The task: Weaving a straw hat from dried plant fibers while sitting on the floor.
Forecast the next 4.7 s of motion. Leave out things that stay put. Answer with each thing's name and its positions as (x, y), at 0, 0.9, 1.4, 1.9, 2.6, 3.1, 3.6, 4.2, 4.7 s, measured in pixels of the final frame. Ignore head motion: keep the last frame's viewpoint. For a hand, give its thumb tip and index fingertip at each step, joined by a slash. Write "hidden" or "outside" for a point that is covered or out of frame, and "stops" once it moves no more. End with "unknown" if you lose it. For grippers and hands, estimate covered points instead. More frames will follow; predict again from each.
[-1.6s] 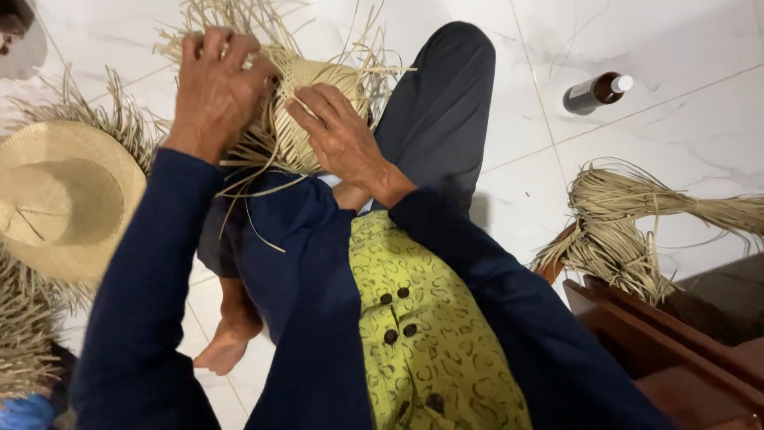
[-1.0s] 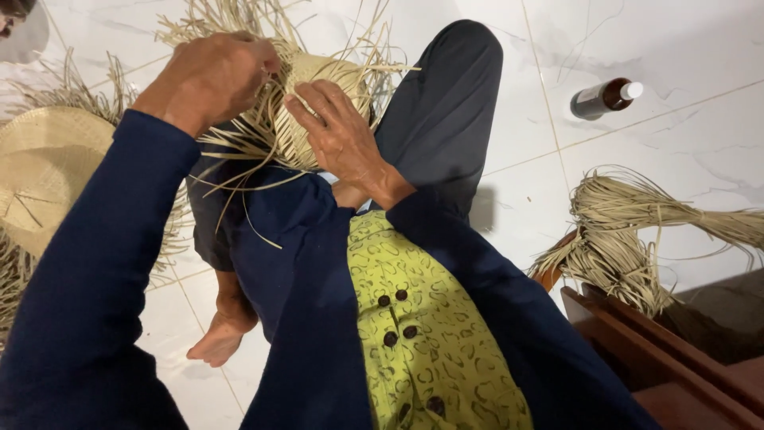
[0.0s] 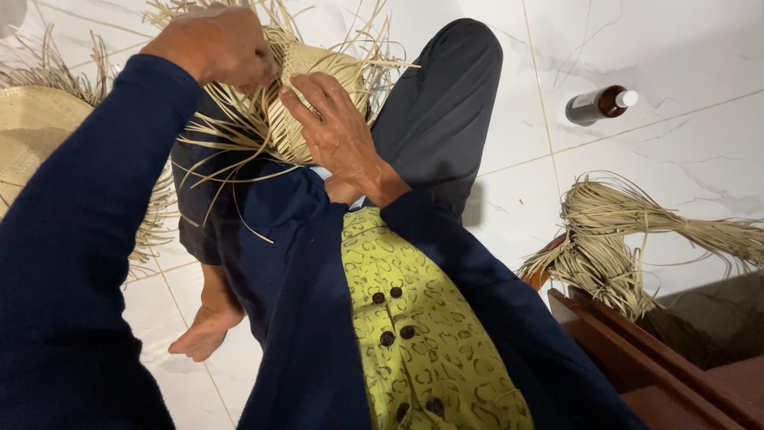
partly woven straw hat with long loose fibers: (294, 93) (285, 97) (285, 98) (276, 98) (273, 101) (274, 100) (273, 102) (276, 99) (279, 97)
left hand: (252, 76)/(249, 79) (285, 97)/(257, 63) unknown
right hand: (307, 123)/(283, 90) (303, 127)/(279, 99) (309, 127)/(280, 95) (308, 123)/(279, 96) (312, 60)/(292, 64) (299, 70)/(293, 77) (291, 101)/(273, 98) (299, 74)/(300, 76) (314, 61)/(291, 65)

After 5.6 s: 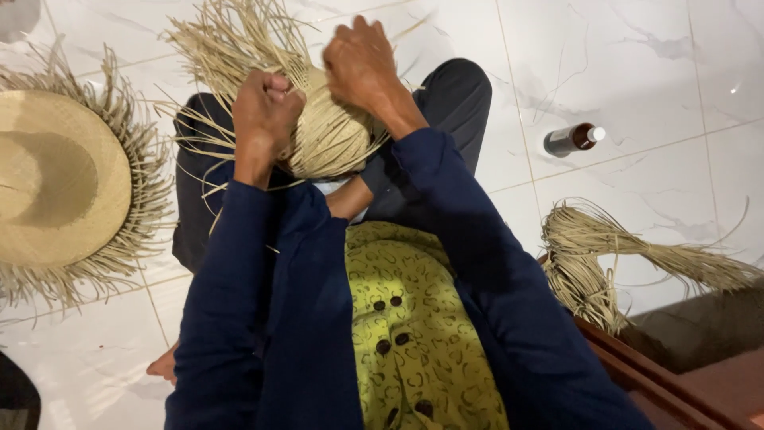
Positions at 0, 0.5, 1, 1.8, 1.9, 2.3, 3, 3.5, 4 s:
left hand: (296, 98)/(287, 93) (299, 105)/(287, 92) (300, 105)/(289, 82) (300, 107)/(289, 69) (300, 107)/(294, 72) (302, 107)/(298, 96) (302, 100)/(300, 106) (299, 87)/(295, 95) (272, 170)/(286, 183)
right hand: (336, 68)/(337, 70) (334, 87)/(317, 90) (330, 88)/(314, 89) (346, 103)/(310, 95) (346, 102)/(310, 95) (336, 92)/(312, 96) (320, 90)/(312, 90) (335, 76)/(329, 79) (419, 76)/(420, 54)

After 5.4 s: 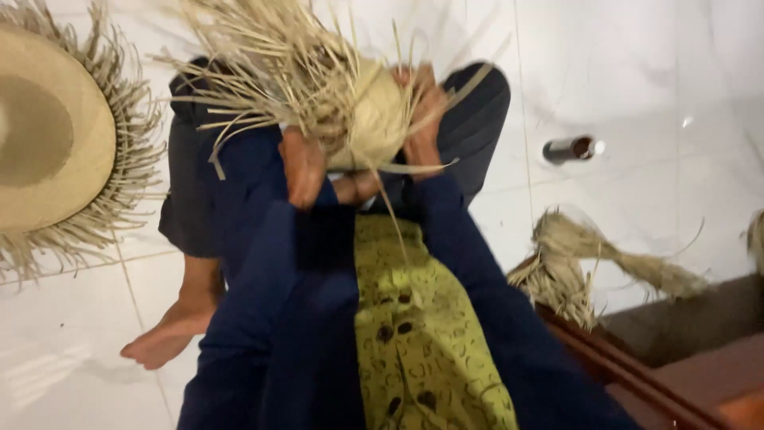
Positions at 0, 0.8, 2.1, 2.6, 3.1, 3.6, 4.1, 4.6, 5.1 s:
left hand: (325, 132)/(316, 124) (343, 130)/(343, 112) (300, 113)/(317, 114) (330, 77)/(322, 91) (301, 74)/(304, 76) (301, 78)/(287, 69) (109, 123)/(72, 121) (318, 74)/(328, 64) (319, 82)/(342, 54)
right hand: (402, 75)/(403, 84) (442, 143)/(423, 114) (347, 90)/(361, 80) (344, 91)/(359, 83) (348, 94)/(360, 76) (353, 82)/(366, 75) (395, 31)/(389, 41) (375, 42)/(373, 52) (391, 42)/(366, 41)

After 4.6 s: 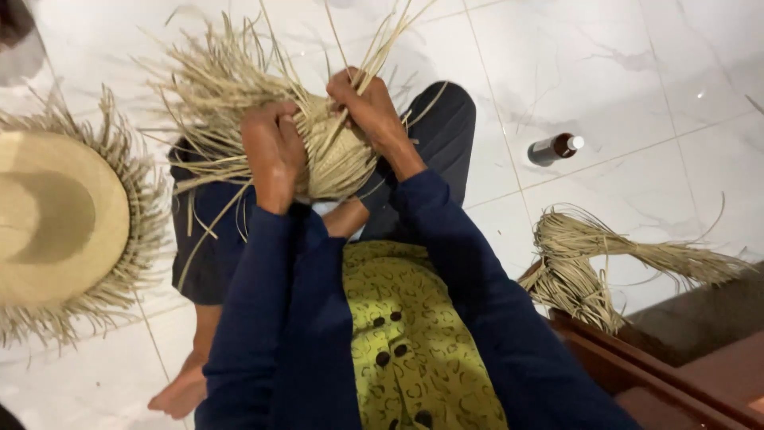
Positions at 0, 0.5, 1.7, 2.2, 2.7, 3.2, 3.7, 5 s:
partly woven straw hat with long loose fibers: (306, 131) (306, 128) (305, 130) (304, 133) (297, 133) (297, 135) (290, 140) (294, 134)
left hand: (283, 122)/(292, 111) (288, 127)/(303, 99) (287, 121)/(288, 103) (287, 125)/(285, 129) (281, 131)/(286, 126) (263, 141)/(277, 140) (260, 139)/(270, 139) (305, 167)/(290, 163)
right hand: (329, 83)/(331, 92) (343, 80)/(324, 84) (305, 106)/(315, 103) (317, 93)/(317, 80) (480, 7)/outside (362, 97)/(342, 112) (372, 94)/(371, 70) (319, 147)/(320, 144)

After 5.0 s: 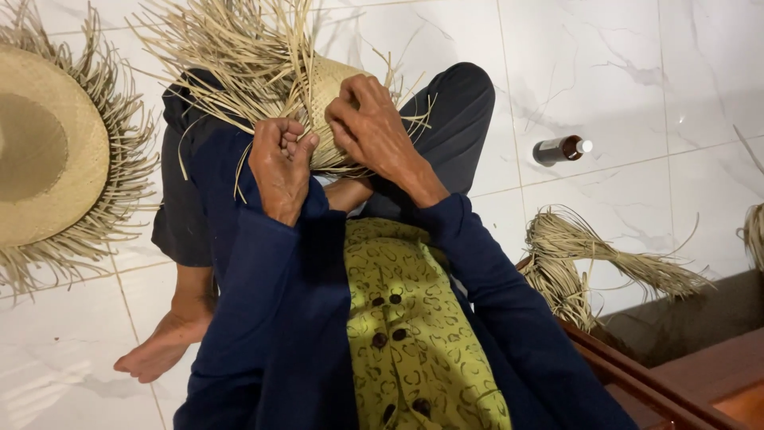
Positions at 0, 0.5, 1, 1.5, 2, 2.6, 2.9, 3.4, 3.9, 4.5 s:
partly woven straw hat with long loose fibers: (308, 103) (313, 100) (314, 100) (317, 89) (317, 95) (317, 100) (317, 101) (315, 96) (310, 90) (318, 99)
left hand: (314, 140)/(300, 134) (320, 128)/(309, 123) (322, 124)/(318, 122) (317, 119)/(309, 96) (320, 116)/(320, 115) (326, 115)/(319, 114) (319, 117)/(308, 98) (313, 107)/(314, 108) (323, 110)/(321, 105) (322, 115)/(316, 94)
right hand: (334, 122)/(335, 119) (335, 117)/(343, 120) (329, 114)/(340, 117) (392, 82)/(398, 84) (350, 120)/(327, 132) (337, 101)/(341, 109) (395, 88)/(396, 85) (330, 128)/(315, 113) (328, 90)/(333, 90) (362, 87)/(364, 85)

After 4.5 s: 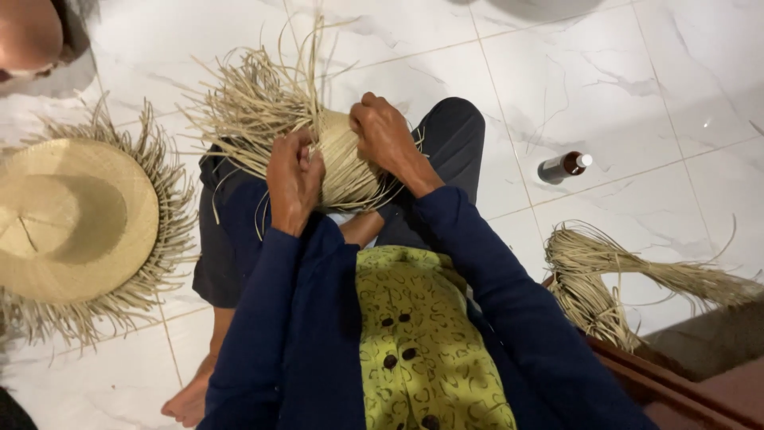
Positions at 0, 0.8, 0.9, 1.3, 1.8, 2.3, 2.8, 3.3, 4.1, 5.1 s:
left hand: (318, 158)/(311, 141) (309, 144)/(308, 153) (315, 150)/(312, 154) (319, 153)/(314, 151) (309, 149)/(305, 131) (315, 144)/(315, 142) (324, 145)/(319, 143) (324, 150)/(318, 139) (323, 141)/(318, 134) (292, 162)/(282, 156)
right hand: (353, 131)/(355, 128) (306, 152)/(307, 149) (309, 143)/(315, 139) (341, 144)/(337, 142) (349, 118)/(338, 106) (333, 144)/(324, 152) (332, 126)/(334, 127) (393, 118)/(388, 106) (329, 124)/(334, 125) (338, 143)/(324, 131)

